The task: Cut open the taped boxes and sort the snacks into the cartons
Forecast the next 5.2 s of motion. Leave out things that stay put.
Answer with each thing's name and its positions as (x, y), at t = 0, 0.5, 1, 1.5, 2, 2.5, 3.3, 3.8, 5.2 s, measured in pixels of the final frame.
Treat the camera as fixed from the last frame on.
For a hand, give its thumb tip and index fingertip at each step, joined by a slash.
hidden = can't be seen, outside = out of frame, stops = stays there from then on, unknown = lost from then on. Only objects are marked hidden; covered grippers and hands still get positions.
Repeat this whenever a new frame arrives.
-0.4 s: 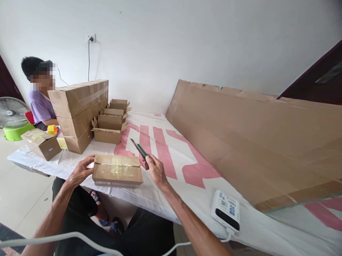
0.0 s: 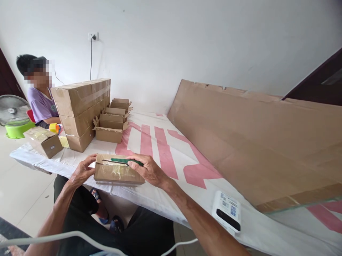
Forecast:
green utility knife: (125, 161) (118, 163) (114, 163) (114, 161) (143, 159) (160, 163) (162, 171) stops
left hand: (101, 169)/(103, 162) (101, 170)/(103, 162) (100, 171)/(103, 162) (100, 171)/(102, 163) (100, 170)/(102, 160) (102, 169)/(101, 150) (107, 165)/(101, 146) (103, 155)/(101, 145) (103, 160)/(102, 151)
right hand: (128, 162)/(124, 164) (122, 163)/(117, 164) (118, 163)/(115, 166) (117, 160)/(123, 166) (146, 159)/(146, 164) (162, 166)/(160, 163) (133, 160)/(135, 149) (132, 162)/(132, 152) (128, 164)/(132, 166)

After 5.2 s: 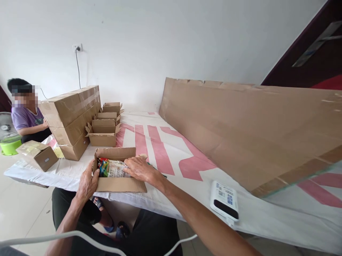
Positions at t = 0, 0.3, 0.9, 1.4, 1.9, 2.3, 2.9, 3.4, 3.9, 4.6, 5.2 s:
red and clear rice cracker bag: (113, 169) (113, 169) (111, 159) (118, 137) (95, 136) (95, 141) (96, 141) (102, 137) (108, 138) (111, 131) (111, 134)
left hand: (98, 168)/(96, 159) (99, 168)/(98, 159) (93, 167)/(94, 155) (105, 165)/(100, 155) (103, 156)/(108, 139) (96, 155)/(101, 142) (93, 151)/(101, 140) (98, 142)/(102, 140) (104, 156)/(105, 146) (101, 148)/(102, 142) (103, 152)/(105, 143)
right hand: (124, 169)/(128, 170) (124, 167)/(127, 171) (126, 152)/(125, 158) (139, 130)/(139, 137) (106, 159)/(100, 154) (112, 164)/(107, 155) (118, 150)/(119, 150) (119, 150)/(120, 146) (121, 153)/(123, 147) (122, 141)/(120, 137) (121, 141)/(120, 138)

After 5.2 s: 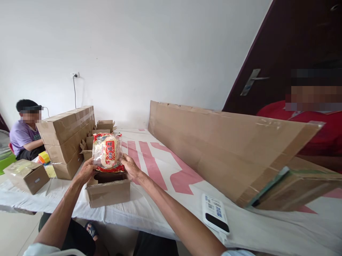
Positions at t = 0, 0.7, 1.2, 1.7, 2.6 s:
small taped cardboard box: (108, 189) (108, 189) (109, 186) (116, 189) (116, 190)
red and clear rice cracker bag: (107, 151) (108, 153) (89, 144) (64, 138) (96, 162)
left hand: (99, 169)/(101, 160) (102, 168)/(102, 160) (83, 155)/(82, 154) (61, 149)/(59, 149) (87, 164)/(83, 166)
right hand: (116, 158)/(115, 155) (117, 158)/(115, 156) (120, 171)/(122, 159) (136, 176)/(133, 169) (139, 191)/(138, 198)

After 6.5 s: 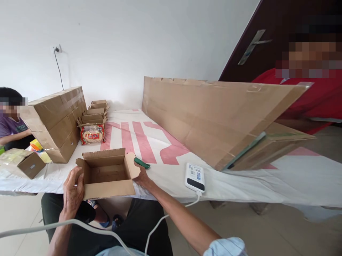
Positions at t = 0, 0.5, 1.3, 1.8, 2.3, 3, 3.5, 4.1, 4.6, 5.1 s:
small taped cardboard box: (107, 175) (110, 180) (88, 143) (88, 142) (84, 141) (85, 139) (86, 138) (84, 142) stops
left hand: (81, 174)/(83, 170) (96, 196)/(92, 179) (78, 145)/(73, 150) (77, 150)/(76, 151) (101, 157)/(101, 150) (95, 155)/(96, 150) (95, 156)/(97, 149) (100, 177)/(103, 172) (100, 187)/(103, 184) (91, 186)/(96, 183)

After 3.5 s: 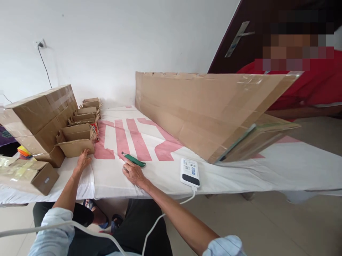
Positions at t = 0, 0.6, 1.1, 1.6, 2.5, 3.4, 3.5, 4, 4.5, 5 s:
small taped cardboard box: (31, 176) (31, 176) (31, 176) (31, 176) (63, 181) (89, 177) stops
left hand: (89, 159)/(91, 151) (94, 180)/(97, 175) (95, 192)/(98, 188) (85, 193)/(89, 189) (77, 186)/(69, 175) (72, 178)/(70, 172) (71, 177)/(69, 173) (68, 173)/(67, 174) (70, 174)/(71, 171) (73, 173)/(71, 171)
right hand: (124, 169)/(124, 171) (132, 163)/(131, 160) (136, 165)/(136, 165) (136, 166)/(138, 167) (135, 165)/(137, 167) (135, 164)/(136, 166) (135, 164)/(135, 166) (135, 164)/(136, 166) (135, 164)/(136, 165) (129, 164)/(128, 158)

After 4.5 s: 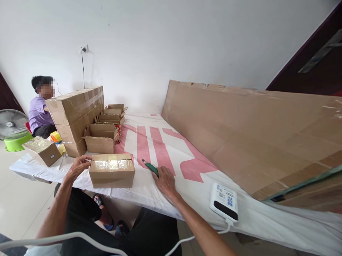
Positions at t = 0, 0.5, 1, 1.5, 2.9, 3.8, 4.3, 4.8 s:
green utility knife: (151, 168) (151, 168) (151, 168) (151, 168) (113, 164) (109, 164) (105, 163) (130, 158)
left hand: (93, 163)/(93, 161) (96, 163)/(93, 161) (99, 164)/(99, 162) (99, 171)/(99, 167) (97, 176)/(100, 170) (97, 176)/(100, 169) (96, 176)/(100, 169) (96, 175)/(100, 165)
right hand: (155, 172)/(155, 173) (148, 170)/(149, 163) (131, 178)/(130, 167) (135, 182)/(132, 169) (115, 165)/(113, 166) (113, 165)/(114, 165) (109, 163)/(115, 164) (134, 157)/(141, 161)

